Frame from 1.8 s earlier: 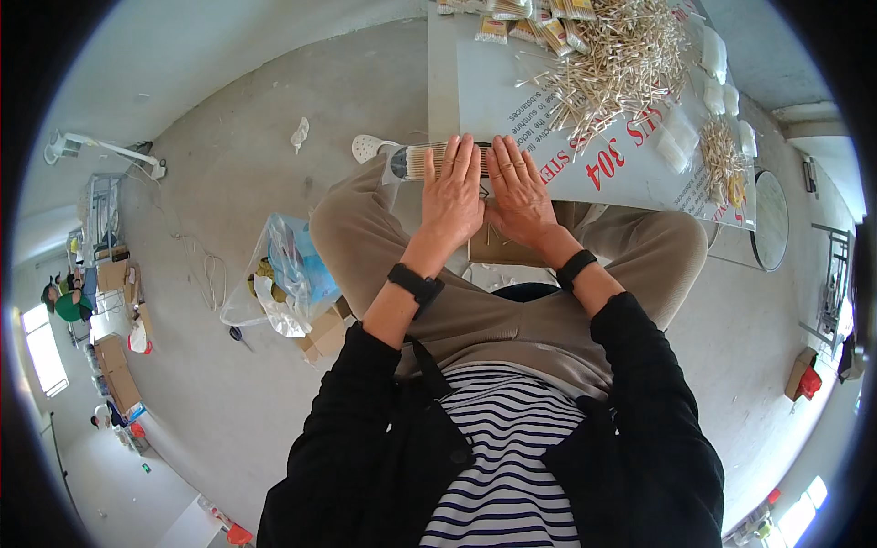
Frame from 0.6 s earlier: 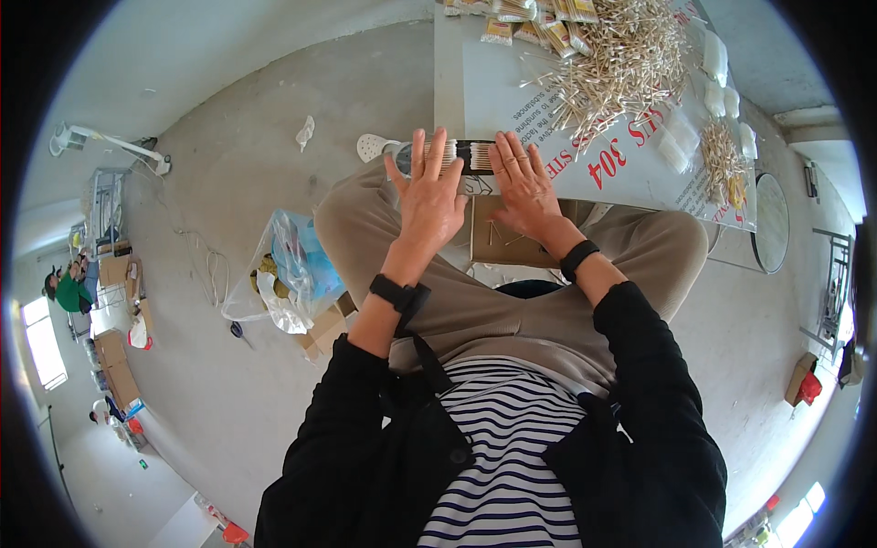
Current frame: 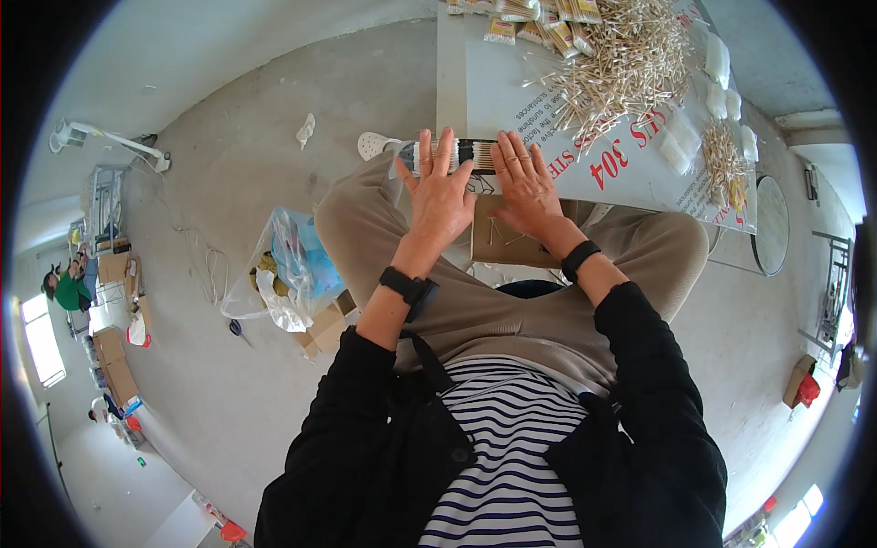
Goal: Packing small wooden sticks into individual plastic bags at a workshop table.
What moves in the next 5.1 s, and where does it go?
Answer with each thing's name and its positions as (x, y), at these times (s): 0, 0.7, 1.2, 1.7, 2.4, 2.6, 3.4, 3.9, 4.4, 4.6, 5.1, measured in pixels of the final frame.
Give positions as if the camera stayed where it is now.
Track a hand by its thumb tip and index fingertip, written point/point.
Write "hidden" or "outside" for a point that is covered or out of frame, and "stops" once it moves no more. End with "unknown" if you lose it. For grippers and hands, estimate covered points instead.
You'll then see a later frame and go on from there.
left hand: (467, 192)/(471, 172) (470, 189)/(473, 167) (469, 187)/(473, 162) (471, 183)/(474, 155) (489, 190)/(474, 146) (475, 184)/(463, 152) (463, 162)/(474, 154) (460, 166)/(473, 159) stops

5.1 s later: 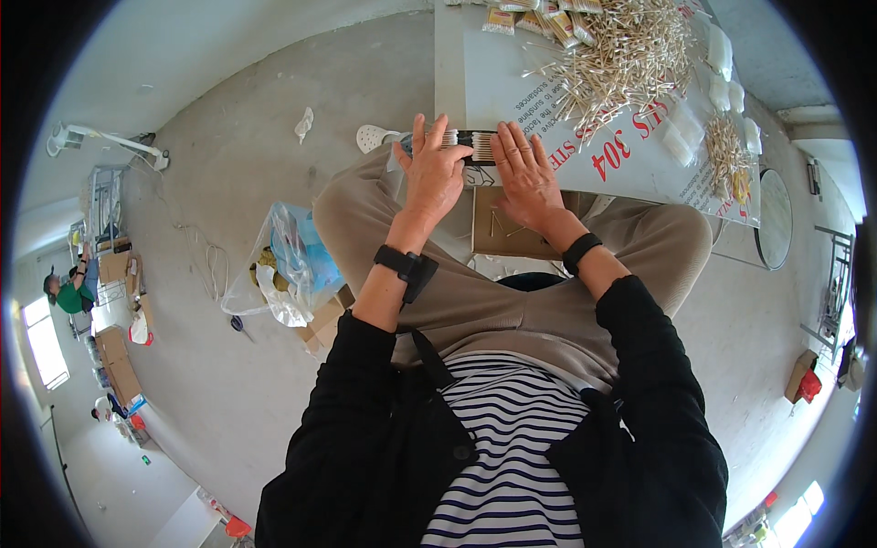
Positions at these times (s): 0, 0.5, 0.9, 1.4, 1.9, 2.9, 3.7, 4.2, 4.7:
left hand: (457, 164)/(471, 155) (459, 169)/(470, 159) (489, 181)/(487, 130) (495, 199)/(489, 136) (493, 189)/(492, 137) (497, 184)/(491, 136) (486, 178)/(493, 137) stops

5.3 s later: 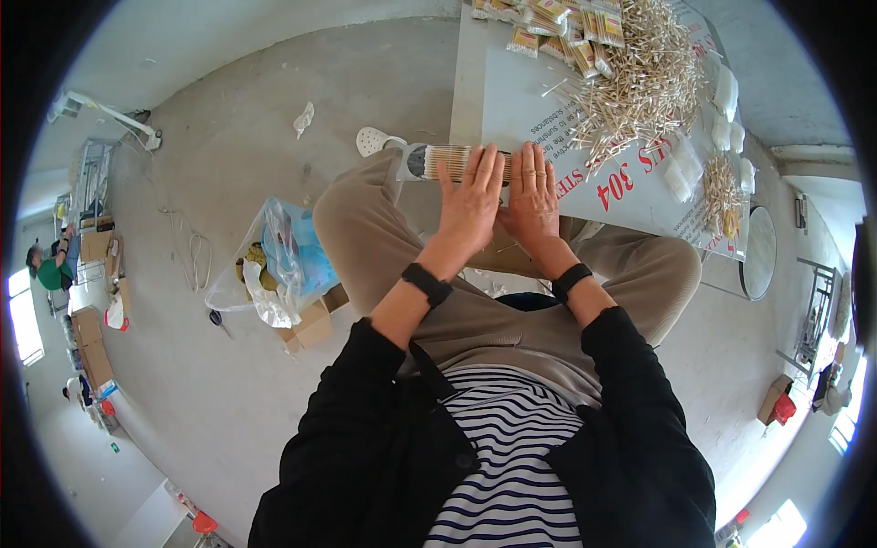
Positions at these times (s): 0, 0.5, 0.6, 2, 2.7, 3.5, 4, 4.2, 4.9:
left hand: (489, 203)/(500, 155) (420, 135)/(421, 161) (427, 135)/(436, 162) (426, 132)/(429, 162) (427, 133)/(427, 164) (423, 133)/(428, 156) (466, 175)/(455, 162) (489, 200)/(484, 185) (485, 210)/(482, 199)

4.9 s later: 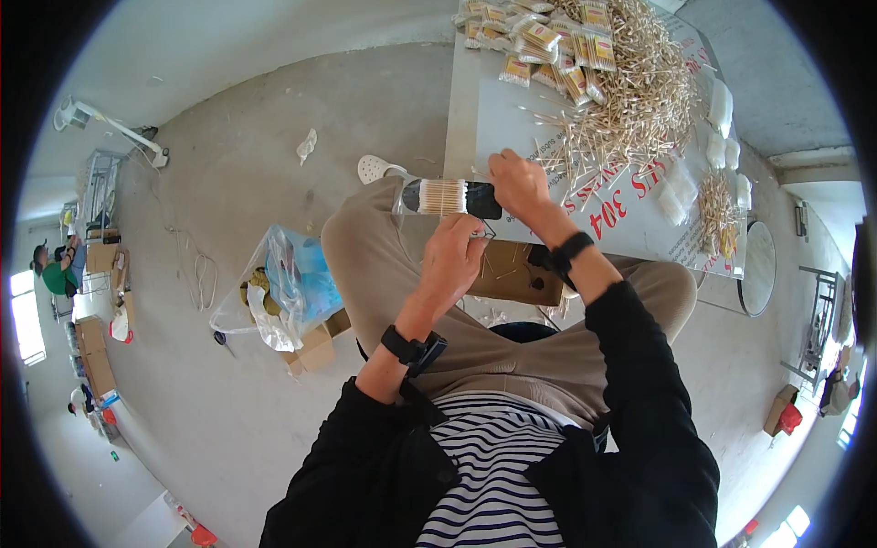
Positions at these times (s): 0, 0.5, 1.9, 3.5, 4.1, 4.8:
small heap of loose cotton swabs: (718, 215) (718, 215) (718, 215) (715, 206) (710, 192) (710, 221)
left hand: (481, 241)/(478, 231) (501, 229)/(506, 192) (506, 181)/(504, 183) (708, 191)/(689, 193) (710, 164)/(716, 179) (703, 227)/(699, 231)
right hand: (499, 175)/(498, 175) (506, 172)/(501, 166) (546, 255)/(545, 254) (709, 198)/(718, 204) (694, 166)/(702, 175) (679, 206)/(682, 209)

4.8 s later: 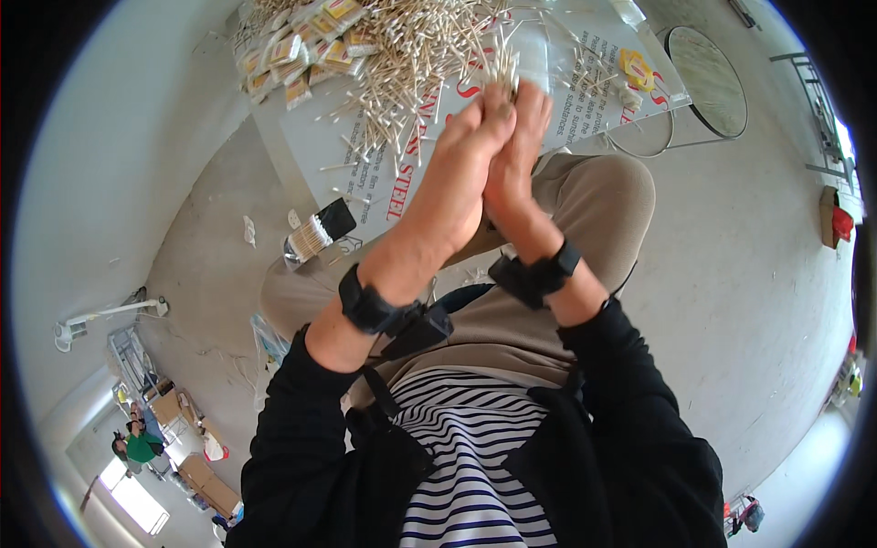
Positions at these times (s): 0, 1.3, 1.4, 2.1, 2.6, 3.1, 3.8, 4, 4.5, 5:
small heap of loose cotton swabs: (500, 89) (454, 225) stops
left hand: (508, 101)/(519, 104) (449, 239)/(451, 233) (438, 247)/(441, 241) (486, 188)/(490, 186) (465, 54)/(479, 53) (469, 54)/(479, 50) (468, 60)/(482, 59) (473, 57)/(489, 57) (455, 67)/(463, 74) (460, 79)/(464, 93)
right hand: (488, 93)/(505, 88) (491, 184)/(491, 190) (483, 182)/(484, 187) (578, 38)/(578, 32) (501, 51)/(502, 49) (505, 42)/(502, 42) (549, 17)/(550, 17) (518, 38)/(521, 41) (558, 30)/(559, 30) (515, 31)/(508, 27)

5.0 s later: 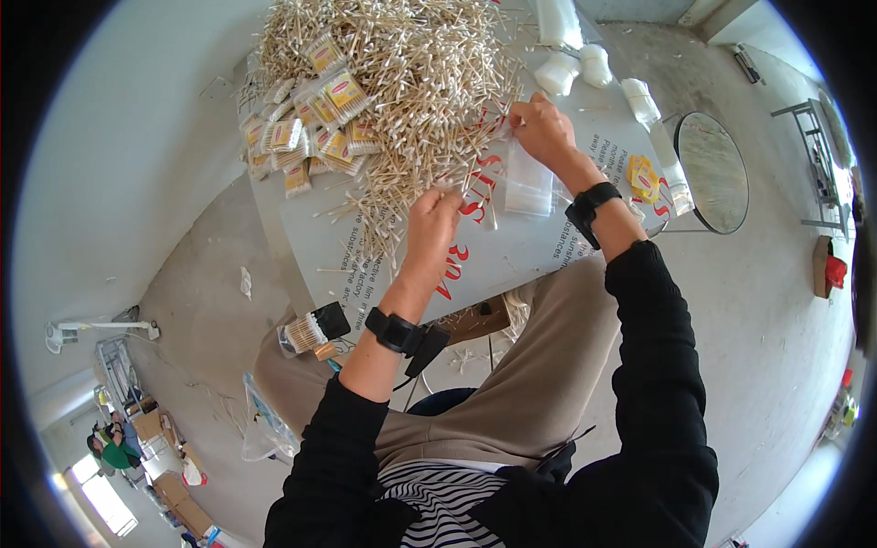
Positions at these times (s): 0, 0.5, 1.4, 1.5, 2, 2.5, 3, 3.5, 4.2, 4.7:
few stray cotton swabs: (465, 188) (465, 203) (467, 235) (472, 266) (437, 328) hidden hidden hidden hidden hidden
small handful of cotton swabs: (585, 185) (585, 185) (585, 185) (585, 185) (585, 185) (584, 177) (576, 182) (559, 194) (486, 276) hidden
left hand: (458, 192)/(461, 207) (478, 206)/(465, 208) (475, 251)/(480, 246) (483, 297)/(487, 289) (430, 315)/(440, 319) (479, 352)/(485, 349) (519, 276)/(522, 260) (512, 269)/(519, 265) (479, 288)/(485, 290) (441, 297)/(448, 271)
right hand: (519, 127)/(513, 122) (569, 131)/(578, 122) (481, 253)/(485, 250) (463, 306)/(465, 302) (529, 282)/(535, 274) (571, 196)/(586, 159) (583, 186)/(586, 173) (565, 209)/(573, 200) (478, 278)/(483, 281) (503, 267)/(516, 254)

